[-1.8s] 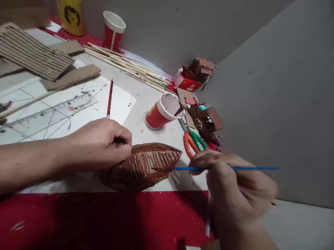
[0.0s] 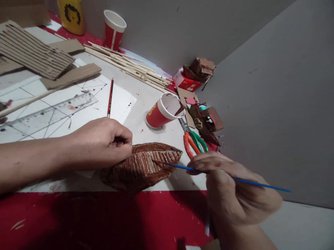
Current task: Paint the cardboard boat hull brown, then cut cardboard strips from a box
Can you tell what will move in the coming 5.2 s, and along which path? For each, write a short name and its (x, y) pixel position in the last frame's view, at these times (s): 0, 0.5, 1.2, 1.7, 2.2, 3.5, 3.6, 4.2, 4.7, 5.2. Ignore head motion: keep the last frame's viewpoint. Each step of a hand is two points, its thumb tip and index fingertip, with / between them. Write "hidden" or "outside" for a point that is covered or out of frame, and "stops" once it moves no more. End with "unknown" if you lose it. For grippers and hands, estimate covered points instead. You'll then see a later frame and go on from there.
blue paintbrush: (220, 176) (219, 176) (222, 178) (222, 177) (219, 176) (218, 154) (218, 156) (214, 168) (218, 175) (226, 182)
right hand: (204, 169)/(198, 171) (206, 171)/(198, 170) (210, 172)/(202, 180) (213, 172)/(203, 177) (210, 172)/(202, 173) (228, 142)/(213, 154) unknown

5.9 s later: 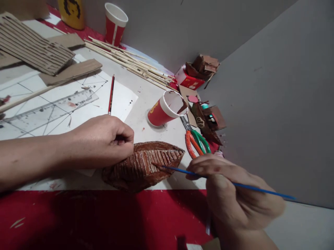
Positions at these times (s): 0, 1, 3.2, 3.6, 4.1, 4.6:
blue paintbrush: (223, 181) (232, 180) hidden (231, 175) (225, 170) (223, 168)
right hand: (207, 177)/(202, 178) (216, 176)/(210, 179) unknown

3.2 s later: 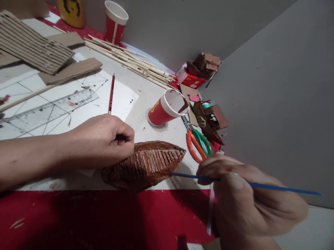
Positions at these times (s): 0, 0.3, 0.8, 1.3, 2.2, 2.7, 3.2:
blue paintbrush: hidden (233, 176) (228, 171) (226, 169) (218, 180) (218, 171) (219, 164)

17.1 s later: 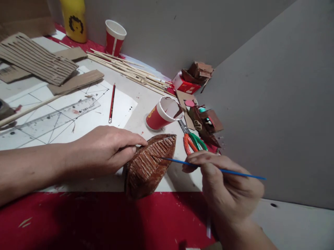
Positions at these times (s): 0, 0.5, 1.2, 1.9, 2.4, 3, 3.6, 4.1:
brown cardboard boat hull: (146, 169) (140, 184) (143, 219) (146, 207) (152, 218) (160, 230) (161, 226) (159, 231)
blue paintbrush: (208, 167) (210, 170) (222, 179) (219, 184) (223, 201) (255, 191) (233, 186) (285, 197)
left hand: (135, 148)/(148, 153) (129, 148)/(140, 158) (148, 153)/(150, 150) (171, 135)/(158, 150) (174, 147)/(142, 164) (167, 148)/(144, 162) (171, 156)/(158, 153) (171, 185)/(167, 151)
right hand: (199, 164)/(195, 166) (198, 167)/(192, 166) (214, 175)/(206, 186) (218, 186)/(198, 184) (228, 207)/(202, 197) (261, 189)/(233, 196) (241, 182)/(215, 191) (330, 197)/(250, 185)

